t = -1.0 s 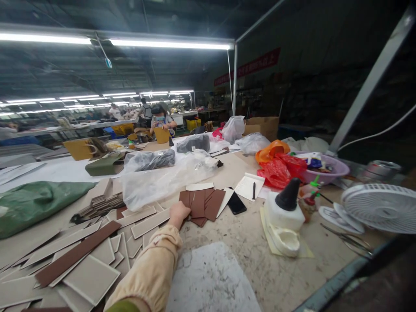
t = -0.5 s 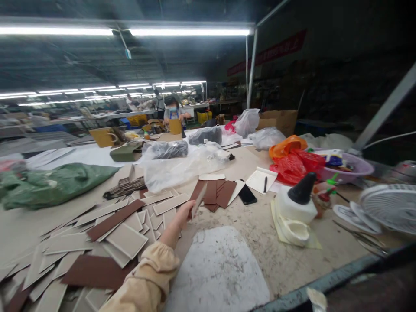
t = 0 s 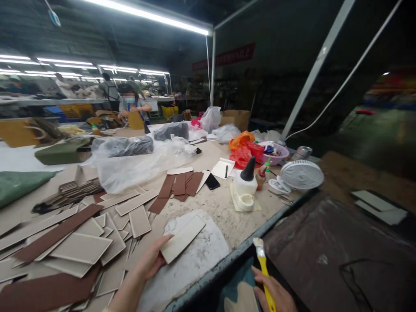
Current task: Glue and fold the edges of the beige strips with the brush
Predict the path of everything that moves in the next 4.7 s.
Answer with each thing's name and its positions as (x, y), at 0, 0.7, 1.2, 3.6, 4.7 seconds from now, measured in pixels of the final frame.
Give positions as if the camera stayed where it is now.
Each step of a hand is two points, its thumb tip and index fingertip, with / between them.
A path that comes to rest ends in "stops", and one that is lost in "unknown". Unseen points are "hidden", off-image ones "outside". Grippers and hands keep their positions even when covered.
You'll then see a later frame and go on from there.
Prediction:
yellow-handled glue brush: (263, 267) (262, 205) (260, 199) (249, 238) (188, 258)
cream strip with brown back: (183, 239) (190, 253) (189, 254) (192, 257) (190, 260)
left hand: (173, 236)/(176, 236) (167, 265)/(168, 256) (165, 277)/(167, 266) (166, 281)/(171, 278) (166, 288)/(172, 285)
right hand: (258, 290)/(255, 280) (254, 201)/(252, 205) (255, 196)/(252, 199) (259, 240)/(248, 234) (186, 252)/(187, 255)

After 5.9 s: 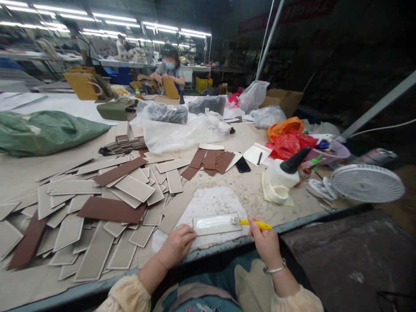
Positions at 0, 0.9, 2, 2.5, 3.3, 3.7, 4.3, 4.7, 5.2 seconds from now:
yellow-handled glue brush: (251, 223) (225, 229) (258, 224) (262, 232) (270, 246) (267, 246) (247, 217) (242, 213) (240, 213)
beige rectangular strip: hidden hidden hidden hidden (203, 250) (228, 252) (218, 227) (216, 224) (216, 224)
left hand: (193, 238)/(198, 238) (194, 238)/(198, 238) (193, 238)/(198, 240) (174, 229)/(174, 217) (182, 250)/(182, 249) (196, 236)/(201, 236) (192, 234)/(197, 233) stops
right hand: (250, 219)/(247, 229) (224, 225)/(222, 227) (259, 221)/(256, 226) unknown

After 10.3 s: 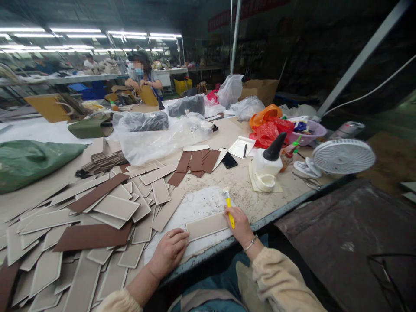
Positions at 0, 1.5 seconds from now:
yellow-handled glue brush: (229, 209) (223, 218)
left hand: (186, 244)/(190, 244) (193, 253)/(195, 236)
right hand: (226, 213)/(224, 215) (219, 231)/(219, 223)

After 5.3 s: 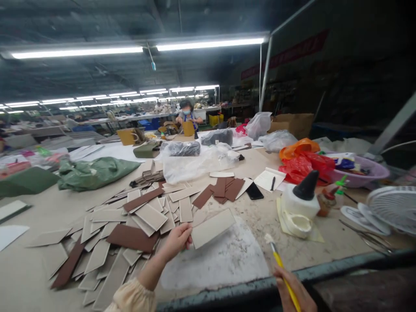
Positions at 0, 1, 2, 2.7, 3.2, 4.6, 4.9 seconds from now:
yellow-handled glue brush: hidden (215, 252) (249, 248) (222, 257) (236, 256) (263, 253) (251, 257)
cream strip with brown back: (213, 228) (217, 254) (221, 255) stops
left hand: (192, 227)/(191, 236) (196, 270)/(201, 267) (197, 273)/(202, 269) stops

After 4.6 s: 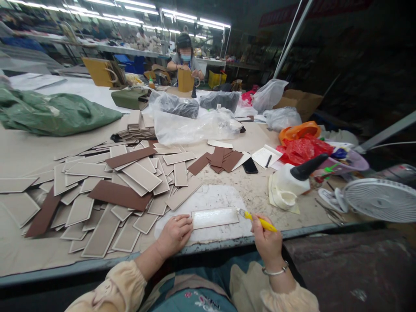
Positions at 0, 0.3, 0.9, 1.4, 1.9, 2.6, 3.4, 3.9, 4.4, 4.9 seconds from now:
yellow-handled glue brush: (257, 220) (246, 223) (233, 238) (244, 237) (280, 240) (278, 242) (273, 233) (275, 227) (248, 218) (246, 216)
beige rectangular strip: (184, 192) (184, 192) (184, 192) (184, 192) (188, 191) (192, 213) (235, 229) (239, 219) (217, 216) (216, 217)
left hand: (191, 229)/(195, 229) (191, 229)/(195, 228) (191, 229)/(195, 228) (190, 227)/(193, 226) (180, 202)/(178, 196) (180, 229)/(181, 220) (190, 232)/(198, 229) stops
right hand: (254, 218)/(252, 217) (242, 223)/(240, 217) (232, 236)/(228, 229) (240, 240)/(238, 231) (275, 248)/(273, 239) (265, 247)/(261, 238) (262, 233)/(260, 230) (262, 226)/(262, 225) (237, 217)/(239, 216) (235, 217)/(236, 216)

